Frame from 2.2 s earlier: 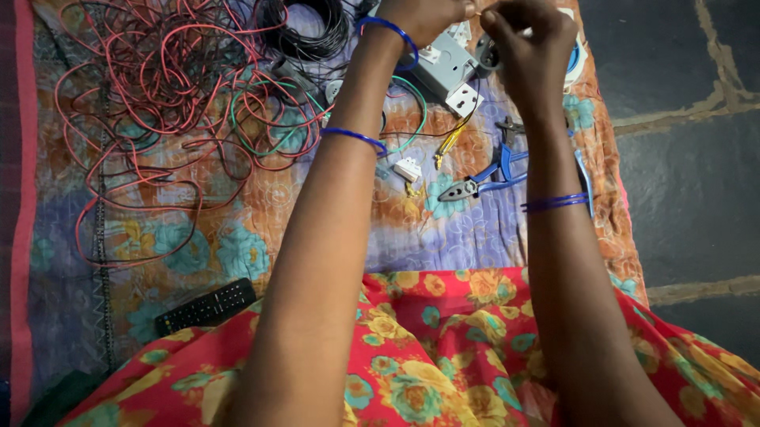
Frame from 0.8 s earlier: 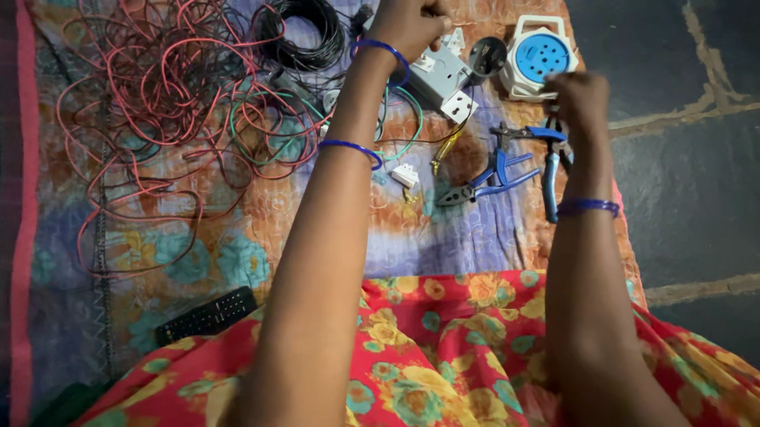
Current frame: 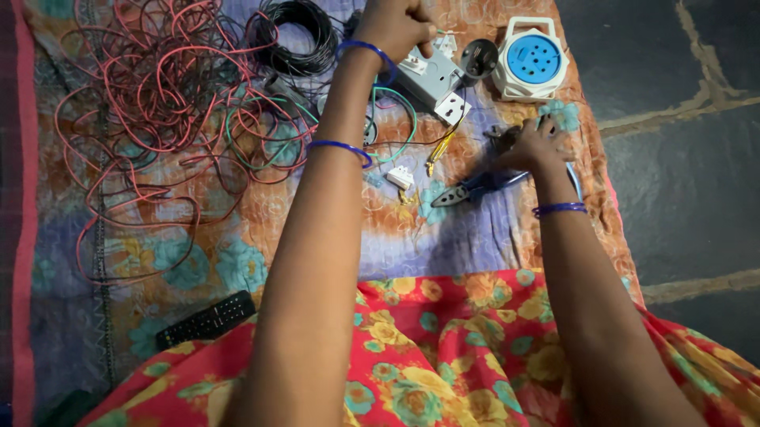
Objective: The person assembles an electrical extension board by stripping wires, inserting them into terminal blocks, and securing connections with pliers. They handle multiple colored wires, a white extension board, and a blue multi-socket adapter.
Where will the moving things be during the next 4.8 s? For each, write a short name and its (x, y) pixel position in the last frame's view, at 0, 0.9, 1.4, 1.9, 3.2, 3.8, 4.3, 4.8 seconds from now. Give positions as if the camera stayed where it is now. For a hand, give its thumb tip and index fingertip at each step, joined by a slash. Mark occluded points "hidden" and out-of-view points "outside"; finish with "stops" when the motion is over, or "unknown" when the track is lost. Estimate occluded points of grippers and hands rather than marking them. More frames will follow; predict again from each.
blue-handled wire stripper: (503, 140) (488, 60) (482, 54) (479, 56) (477, 27) (470, 38) (482, 64) (509, 124)
left hand: (433, 31)/(432, 32) (421, 24)/(418, 23) unknown
right hand: (488, 169)/(533, 120) (483, 112)/(521, 40) (491, 98)/(511, 25) (498, 92)/(503, 30) (484, 82)/(518, 7) (487, 78)/(502, 9) (510, 81)/(468, 90) (496, 141)/(536, 121)

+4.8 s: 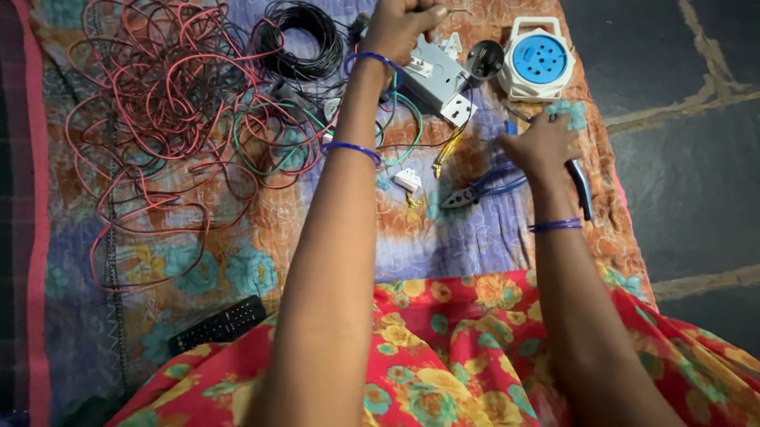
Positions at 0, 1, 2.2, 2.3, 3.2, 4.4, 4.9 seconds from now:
blue-handled wire stripper: (513, 122) (536, 124) stops
green wire: (419, 117) (411, 128) (413, 128) (412, 129) (420, 112) (434, 106) (429, 105)
small brass connector: (413, 200) (413, 200) (413, 200) (413, 200) (415, 190) (398, 35) (407, 42)
left hand: (444, 9)/(436, 25) (472, 29)/(474, 27) (456, 50)/(457, 54) (450, 49)/(453, 52) (422, 158)/(411, 162) (387, 25)/(394, 36) (389, 23)/(393, 36)
right hand: (500, 139)/(540, 119) (480, 46)/(470, 43) (454, 78)/(446, 75) (452, 78)/(446, 80) (498, 100)/(492, 95) (437, 71)/(434, 70) (429, 63)/(426, 65)

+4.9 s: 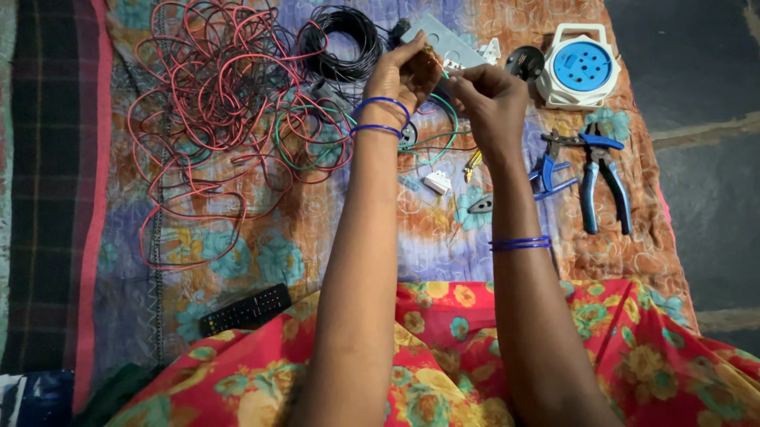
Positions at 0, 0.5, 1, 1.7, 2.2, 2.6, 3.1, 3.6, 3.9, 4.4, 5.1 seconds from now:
small brass connector: (432, 56) (442, 53) (449, 50) (447, 54) (455, 49) (462, 45) (462, 54) (473, 42) (471, 51) (479, 52) (491, 37)
left hand: (418, 35)/(421, 48) (431, 33)/(424, 45) (432, 31)/(437, 43) (431, 38)/(435, 37) (440, 39)/(446, 34) (452, 48)/(455, 31) (459, 41)/(458, 40) (461, 49)/(470, 40) (462, 51)/(471, 48) (464, 37)/(472, 43) (484, 51)/(472, 32)
right hand: (454, 76)/(452, 78) (468, 79)/(465, 79) (467, 79)/(464, 78) (470, 80)/(467, 78) (471, 71)/(468, 71) (473, 68)/(472, 67) (467, 67)/(473, 68) (504, 34)/(498, 36) (486, 44)/(484, 52) (507, 38)/(495, 44) (517, 20)/(517, 35)

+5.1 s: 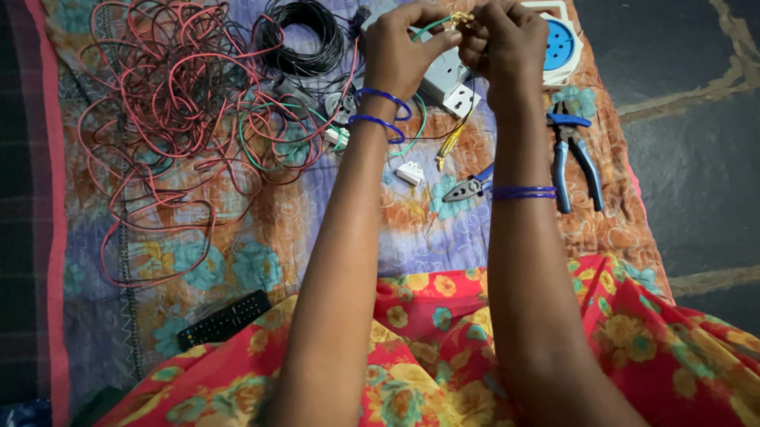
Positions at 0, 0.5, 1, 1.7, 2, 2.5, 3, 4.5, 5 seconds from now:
small brass connector: (461, 19) (452, 14) (460, 8) (460, 10) (455, 2) (457, 4) (445, 13) outside (437, 1)
left hand: (454, 35)/(441, 16) (441, 11)/(431, 13) (446, 19)/(444, 4) (451, 12)/(449, 1) (444, 21)/(448, 18) outside/(450, 24) outside/(445, 28) (432, 7)/(433, 11) (439, 9)/(440, 12)
right hand: (485, 1)/(486, 17) outside/(473, 10) outside/(480, 8) outside outside outside outside outside/(449, 0) outside

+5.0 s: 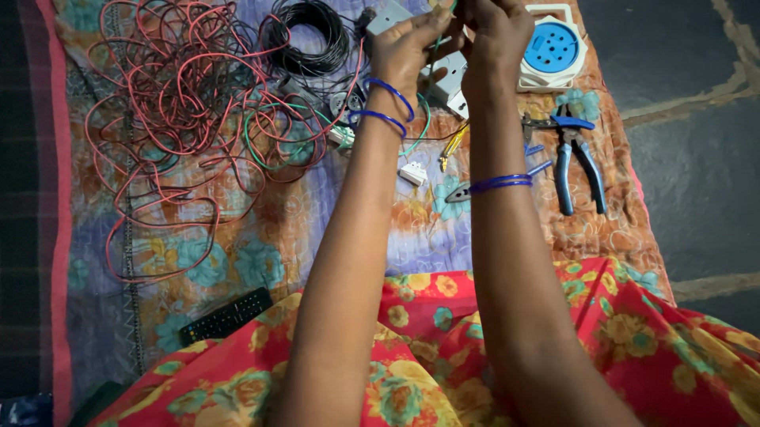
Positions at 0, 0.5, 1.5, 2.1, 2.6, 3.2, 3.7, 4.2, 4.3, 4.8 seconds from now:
small brass connector: (443, 10) (445, 14) outside hidden hidden hidden (500, 80) (495, 47) (497, 44) (495, 38)
left hand: (444, 17)/(445, 20) (436, 22)/(443, 26) (444, 8)/(423, 20) (443, 31)/(445, 25) (425, 24)/(419, 29) (426, 11)/(425, 13) (458, 28)/(457, 32) (465, 44)/(469, 38) stops
right hand: outside/(471, 1) outside outside (472, 7)/(467, 11) (466, 103)/(472, 113) (482, 127)/(473, 130) (512, 80)/(499, 70) (511, 57)/(502, 33) (512, 55)/(504, 29) (502, 54)/(499, 22)

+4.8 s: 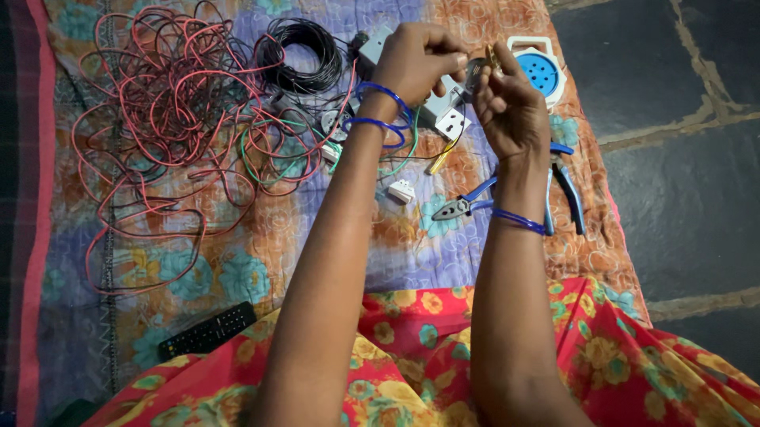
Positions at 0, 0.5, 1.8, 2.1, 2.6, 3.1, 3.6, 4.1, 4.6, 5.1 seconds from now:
green wire: (417, 133) (419, 128) (413, 136) (413, 143) (415, 147) (416, 151) (413, 149) (413, 145) stops
small brass connector: (493, 59) (480, 59) (490, 61) (493, 57) (498, 55) (492, 51) (484, 57) (484, 50) (480, 47) (490, 44)
left hand: (462, 59)/(465, 57) (441, 41)/(445, 40) (456, 59)/(456, 57) (467, 62)/(467, 56) (466, 56)/(466, 53) (470, 52)/(460, 50) (465, 49)/(459, 46) (461, 53)/(454, 60) (466, 49)/(458, 46) (470, 63)/(467, 37)
right hand: (499, 76)/(497, 44) (490, 69)/(489, 53) (510, 59)/(501, 39) (504, 63)/(500, 36) (508, 64)/(508, 39) (503, 60)/(495, 44) (500, 54)/(491, 42) (491, 55)/(495, 38) (485, 56)/(483, 38) (500, 48)/(496, 38)

